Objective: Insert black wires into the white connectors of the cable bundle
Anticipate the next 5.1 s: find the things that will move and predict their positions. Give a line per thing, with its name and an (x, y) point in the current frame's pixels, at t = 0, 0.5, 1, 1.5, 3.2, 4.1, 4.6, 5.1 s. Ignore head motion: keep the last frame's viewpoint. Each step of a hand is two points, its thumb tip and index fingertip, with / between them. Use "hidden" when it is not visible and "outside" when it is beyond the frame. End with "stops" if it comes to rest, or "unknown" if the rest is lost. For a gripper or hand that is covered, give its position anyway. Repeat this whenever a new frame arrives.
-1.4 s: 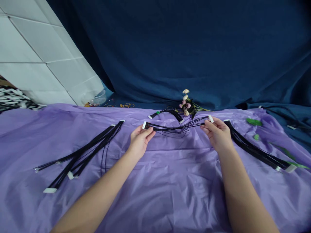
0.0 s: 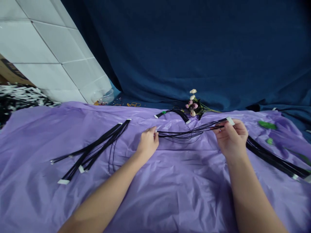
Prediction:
black wire bundle with white connectors: (191, 132) (187, 133) (188, 130) (189, 133) (56, 145) (55, 149) stops
black wire bundle with white connectors: (106, 145) (106, 145) (106, 145) (106, 145) (106, 145) (106, 145) (111, 141) (179, 145)
black wire bundle with white connectors: (90, 148) (90, 148) (90, 148) (90, 148) (90, 148) (78, 157) (79, 138) (79, 138)
left hand: (159, 134)/(161, 129) (156, 135)/(157, 129) (160, 135)/(162, 130) (158, 130)/(160, 126) (118, 125)/(116, 121) (102, 116)/(98, 109) (129, 118)/(130, 122) (161, 117)/(161, 115)
right hand: (225, 124)/(228, 123) (220, 126)/(224, 122) (215, 121)/(218, 116) (220, 120)/(222, 117) (206, 128)/(204, 124) (205, 129)/(203, 125) (203, 129)/(201, 125) (186, 134)/(175, 139)

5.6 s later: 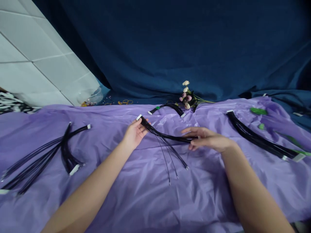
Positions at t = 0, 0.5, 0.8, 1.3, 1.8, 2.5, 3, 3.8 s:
black wire bundle with white connectors: (166, 137) (173, 135) (178, 140) (178, 145) (176, 146) (175, 141) (171, 134) (170, 139)
left hand: (143, 120)/(143, 119) (156, 128)/(154, 126) (162, 134)/(163, 132) (166, 138)/(168, 135) (164, 137)/(167, 137) (162, 131)/(161, 133) (155, 124)/(156, 126) (160, 131)/(159, 132)
right hand: (191, 144)/(182, 133) (200, 119)/(201, 115) (204, 116)/(206, 110) (174, 130)/(175, 133) (166, 134)/(169, 138) (177, 128)/(177, 121) (181, 131)/(175, 130) (183, 136)/(177, 135)

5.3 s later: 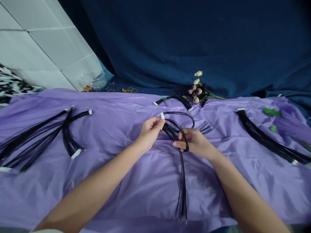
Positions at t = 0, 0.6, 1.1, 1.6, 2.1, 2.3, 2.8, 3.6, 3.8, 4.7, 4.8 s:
black wire bundle with white connectors: (177, 131) (176, 132) (175, 132) (178, 134) (176, 133) (176, 133) (175, 130) (177, 134) (178, 134) (178, 136) (177, 138)
right hand: (173, 146)/(180, 142) (173, 137)/(177, 141) (174, 131)/(178, 137) (179, 129)/(181, 134) (178, 139)/(181, 133) (181, 144)/(180, 136) (184, 135)/(182, 127) (188, 131)/(181, 122) (187, 134)/(184, 121) (193, 131)/(195, 125) (193, 126)/(202, 118)

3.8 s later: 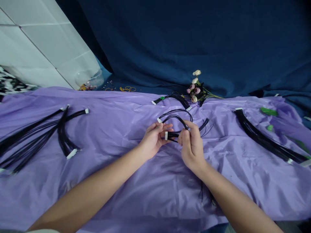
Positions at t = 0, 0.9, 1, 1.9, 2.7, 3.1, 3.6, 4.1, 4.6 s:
black wire bundle with white connectors: (175, 134) (175, 136) (174, 138) (165, 142) (167, 138) (168, 138) (173, 137) (170, 134) (165, 140)
left hand: (164, 124)/(165, 125) (164, 124)/(165, 124) (165, 124)/(165, 125) (170, 131)/(167, 132) (163, 128)/(162, 129) (162, 127)/(163, 126) (159, 125)/(163, 126) (158, 126)/(160, 125) (159, 124)/(160, 124)
right hand: (184, 133)/(181, 120) (190, 131)/(193, 125) (190, 126)/(199, 118) (186, 116)/(186, 121) (201, 118)/(203, 114) (171, 148)/(166, 123) (155, 150)/(150, 131) (161, 149)/(149, 137) (162, 147)/(156, 134)

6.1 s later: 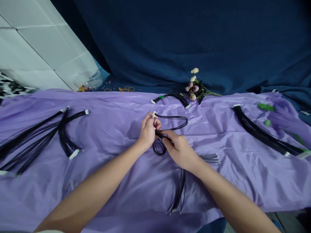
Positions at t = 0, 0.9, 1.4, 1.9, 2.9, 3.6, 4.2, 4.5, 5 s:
black wire bundle with white connectors: (164, 135) (164, 139) (159, 136) (156, 137) (160, 140) (161, 139) (161, 141) (162, 141) (163, 148)
left hand: (155, 119)/(157, 119) (163, 118)/(163, 122) (156, 115)/(158, 117) (156, 115)/(156, 117) (155, 122)/(156, 123) (155, 123)/(157, 123) (155, 121)/(156, 122) (156, 122)/(157, 123) (164, 124)/(166, 127)
right hand: (165, 139)/(157, 132) (168, 143)/(164, 140) (168, 143)/(164, 141) (164, 143)/(161, 145) (161, 143)/(162, 141) (166, 137)/(165, 134) (197, 119)/(194, 122) (225, 107)/(213, 100) (180, 130)/(176, 125)

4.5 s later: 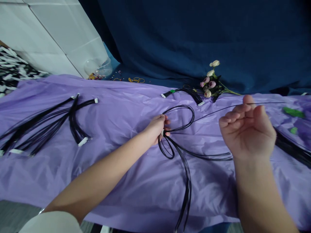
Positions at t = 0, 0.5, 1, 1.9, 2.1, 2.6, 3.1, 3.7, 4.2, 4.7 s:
black wire bundle with white connectors: (172, 138) (174, 145) (176, 148) (179, 149) (180, 149) (179, 148) (180, 149) (181, 149) (181, 151) (184, 149)
left hand: (166, 116)/(168, 118) (175, 120)/(177, 123) (179, 125)/(183, 125) (181, 123)/(180, 126) (180, 123)/(180, 125) (181, 122)/(182, 126) (183, 123)/(183, 127) (184, 124)/(184, 127) (184, 125)/(183, 128) (182, 122)/(182, 124)
right hand: (255, 107)/(240, 97) (195, 128)/(192, 123) (189, 124)/(187, 123) (191, 123)/(188, 124) (190, 123)/(188, 124) (192, 125)/(189, 124) (191, 127)/(189, 126) (190, 127)/(189, 125) (190, 127)/(187, 123) (190, 124)/(191, 118)

